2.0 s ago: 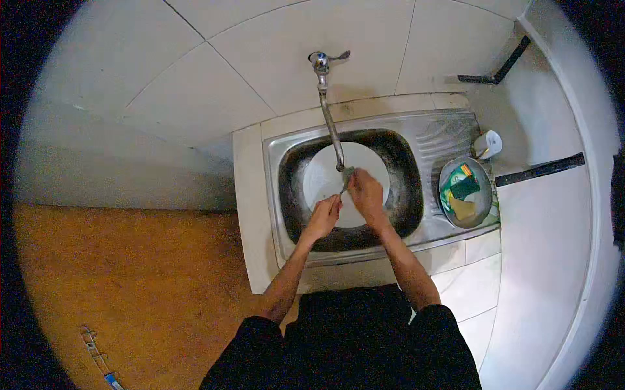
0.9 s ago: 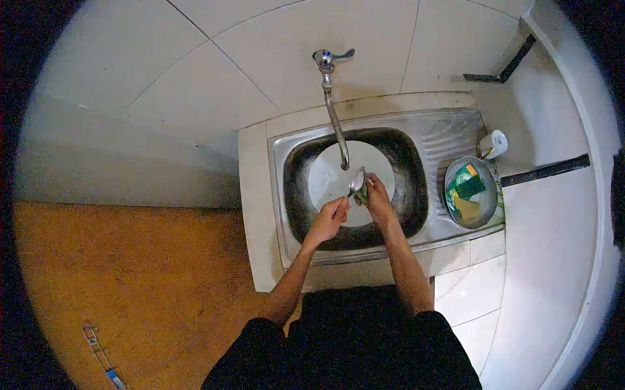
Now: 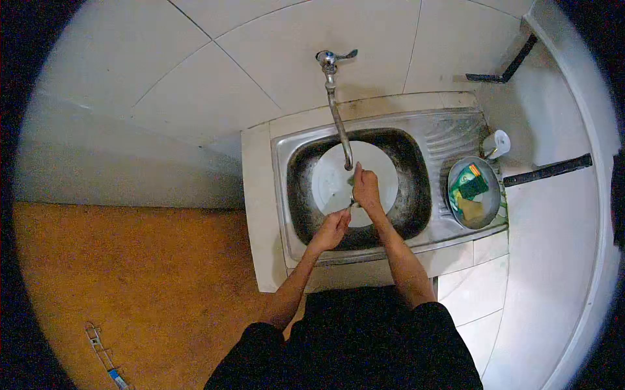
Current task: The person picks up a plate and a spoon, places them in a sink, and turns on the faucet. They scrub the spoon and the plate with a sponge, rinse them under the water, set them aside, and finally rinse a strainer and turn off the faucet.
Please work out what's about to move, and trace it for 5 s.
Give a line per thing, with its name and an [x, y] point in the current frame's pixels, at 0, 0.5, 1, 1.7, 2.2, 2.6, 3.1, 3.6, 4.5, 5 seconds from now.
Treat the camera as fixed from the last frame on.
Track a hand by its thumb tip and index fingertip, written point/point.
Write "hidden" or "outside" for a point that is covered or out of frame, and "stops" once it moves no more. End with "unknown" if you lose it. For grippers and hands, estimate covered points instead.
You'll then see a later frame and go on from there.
metal spoon: [352, 201] [353, 194] [363, 150] [355, 163] [357, 173] [354, 177] [357, 180] [351, 179] [359, 159] [356, 165]
green scouring sponge: [353, 180] [353, 172] [388, 168] [373, 174] [367, 172] [363, 172] [363, 172] [385, 172] [376, 178] [364, 168]
left hand: [348, 211]/[344, 220] [349, 204]/[345, 211] [363, 155]/[355, 170] [354, 166]/[358, 171] [355, 176]/[355, 183] [353, 182]/[353, 186] [352, 188]/[354, 189] [349, 181]/[352, 190] [360, 162]/[366, 166] [352, 171]/[354, 182]
right hand: [356, 171]/[360, 156] [355, 161]/[358, 158] [398, 154]/[392, 169] [387, 160]/[373, 155] [370, 162]/[370, 155] [365, 154]/[363, 161] [370, 150]/[364, 164] [396, 149]/[386, 163] [384, 166]/[377, 163] [366, 166]/[368, 160]

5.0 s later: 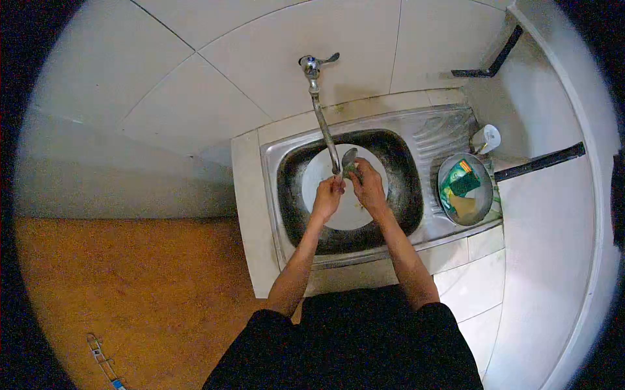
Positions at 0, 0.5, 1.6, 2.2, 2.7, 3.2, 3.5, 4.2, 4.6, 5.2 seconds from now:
metal spoon: [344, 169] [342, 177] [340, 172] [351, 170] [348, 169] [351, 168] [351, 170] [346, 190] [344, 194] [350, 190]
green scouring sponge: [352, 171] [349, 165] [359, 163] [358, 181] [347, 186] [340, 182] [341, 180] [353, 173] [345, 179] [353, 179]
left hand: [340, 175]/[343, 185] [336, 184]/[337, 191] [337, 182]/[336, 191] [345, 183]/[345, 187] [341, 187]/[346, 192] [341, 190]/[341, 196] [341, 191]/[340, 200] [339, 200]/[337, 210] [338, 202]/[337, 211] [340, 205]/[340, 211]
right hand: [354, 169]/[356, 162] [350, 169]/[350, 169] [363, 160]/[365, 155] [354, 177]/[356, 171] [347, 183]/[348, 176] [342, 185]/[343, 180] [346, 176]/[347, 171] [355, 166]/[356, 161] [347, 179]/[348, 171] [368, 165]/[355, 165]

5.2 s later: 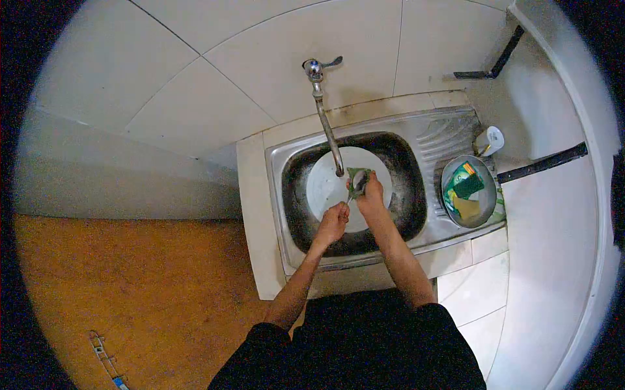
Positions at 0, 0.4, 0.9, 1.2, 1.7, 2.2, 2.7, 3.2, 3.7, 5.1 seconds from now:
metal spoon: [353, 193] [348, 196] [348, 159] [359, 143] [344, 172] [357, 163] [474, 243] [496, 301] stops
green scouring sponge: [356, 181] [355, 175] [381, 167] [376, 184] [379, 206] [427, 237] [482, 295] [487, 285] [401, 195] [385, 195]
white round plate: [349, 189] [349, 189] [349, 189] [349, 189] [349, 189] [349, 189] [349, 189] [349, 189] [349, 189] [335, 197]
left hand: [344, 208]/[344, 213] [339, 213]/[339, 214] [344, 174]/[341, 183] [360, 145]/[354, 166] [342, 177]/[344, 175] [356, 161]/[361, 175] [479, 251]/[476, 258] [454, 253]/[457, 250] [320, 206]/[308, 198] [312, 205]/[303, 203]
right hand: [372, 168]/[359, 168] [357, 163]/[360, 159] [396, 152]/[382, 164] [395, 169]/[383, 171] [390, 190]/[381, 188] [444, 223]/[432, 224] [502, 292]/[494, 287] [507, 280]/[497, 275] [397, 193]/[412, 185] [376, 192]/[382, 186]

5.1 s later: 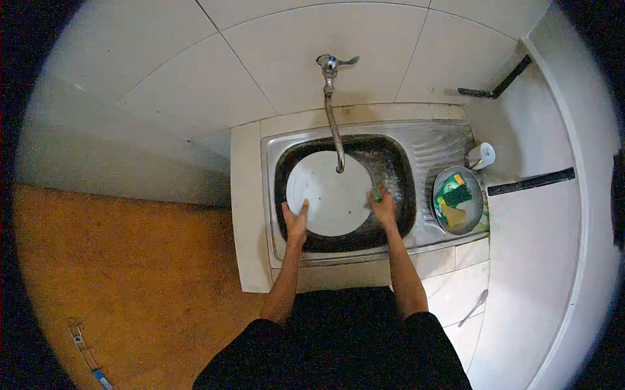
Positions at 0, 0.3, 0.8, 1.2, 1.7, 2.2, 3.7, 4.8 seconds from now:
green scouring sponge: [376, 196] [372, 201] [389, 202] [386, 199] [386, 195] [363, 207] [355, 183] [347, 188]
white round plate: [329, 193] [324, 193] [330, 178] [351, 168] [357, 168] [336, 166] [342, 197] [338, 191]
left hand: [306, 199]/[295, 197] [299, 193]/[297, 190] [305, 179]/[300, 176] [323, 169]/[319, 166] [331, 167]/[326, 163] [310, 167]/[308, 166] [311, 185]/[312, 192] [306, 181]/[303, 184]
right hand: [368, 192]/[374, 187] [367, 193]/[376, 188] [386, 195]/[393, 191] [391, 198]/[394, 194] [387, 197]/[388, 187] [368, 212]/[366, 201] [344, 200]/[353, 181] [336, 208]/[345, 188]

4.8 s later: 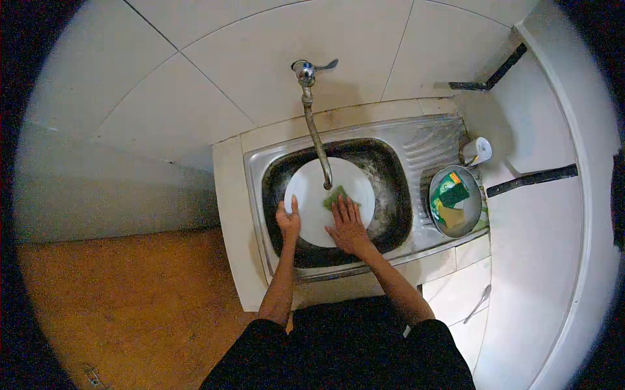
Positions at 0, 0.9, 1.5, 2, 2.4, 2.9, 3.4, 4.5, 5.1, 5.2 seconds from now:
green scouring sponge: [338, 199] [308, 185] [322, 171] [312, 175] [313, 199] [325, 212] [345, 205] [338, 174] [322, 172] [349, 175]
right hand: [328, 222]/[336, 199] [311, 204]/[312, 182] [322, 196]/[323, 173] [314, 196]/[317, 174] [315, 219]/[315, 196] [323, 231]/[328, 211] [338, 225]/[343, 202] [321, 192]/[329, 168] [318, 193]/[324, 174] [340, 193]/[346, 174]

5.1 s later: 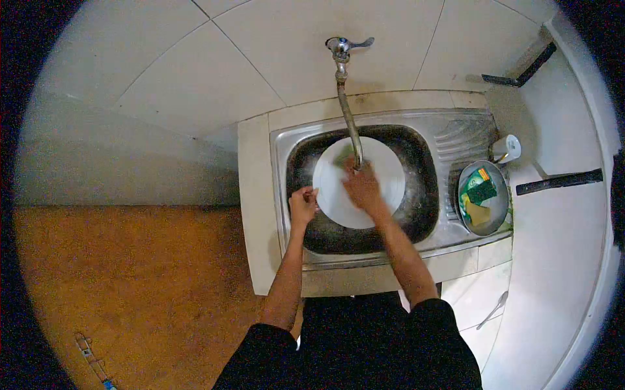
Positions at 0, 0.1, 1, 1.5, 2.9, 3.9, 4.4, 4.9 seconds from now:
green scouring sponge: [350, 156] [378, 160] [401, 198] [406, 191] [437, 264] [406, 220] [396, 168] [356, 160]
white round plate: [358, 182] [359, 182] [360, 182] [356, 185] [409, 208] [360, 204] [336, 196] [343, 202]
left hand: [317, 188]/[314, 188] [317, 189]/[313, 187] [332, 183]/[313, 173] [329, 181]/[315, 173] [377, 170]/[393, 199] [318, 205]/[327, 199] [292, 204]/[302, 197] [300, 203]/[307, 198]
right hand: [345, 177]/[352, 158] [367, 179]/[375, 159] [406, 204]/[407, 191] [389, 188]/[400, 181] [438, 250]/[438, 243] [402, 227]/[402, 219] [394, 180]/[398, 160] [358, 165]/[356, 147]

